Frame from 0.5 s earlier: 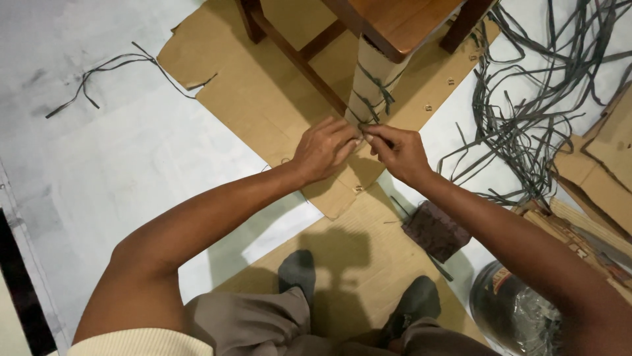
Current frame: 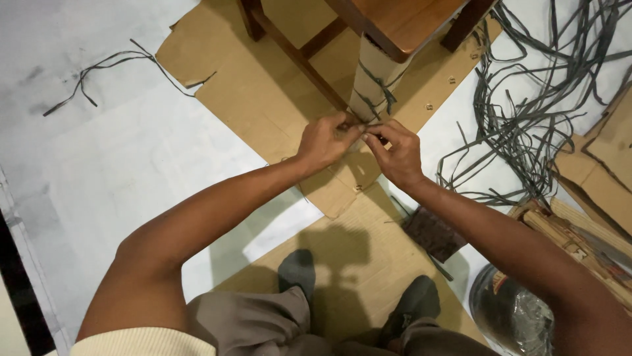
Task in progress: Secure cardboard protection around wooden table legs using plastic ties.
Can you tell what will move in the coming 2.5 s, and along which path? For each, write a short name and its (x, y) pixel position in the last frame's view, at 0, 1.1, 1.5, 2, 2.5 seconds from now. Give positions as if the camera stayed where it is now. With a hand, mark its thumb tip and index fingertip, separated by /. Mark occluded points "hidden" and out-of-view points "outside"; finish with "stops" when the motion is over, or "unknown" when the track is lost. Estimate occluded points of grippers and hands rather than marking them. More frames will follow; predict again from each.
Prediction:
left hand: (360, 129)/(354, 129) (360, 137)/(359, 134) (358, 141)/(362, 136) (352, 143)/(364, 136) (357, 137)/(355, 125)

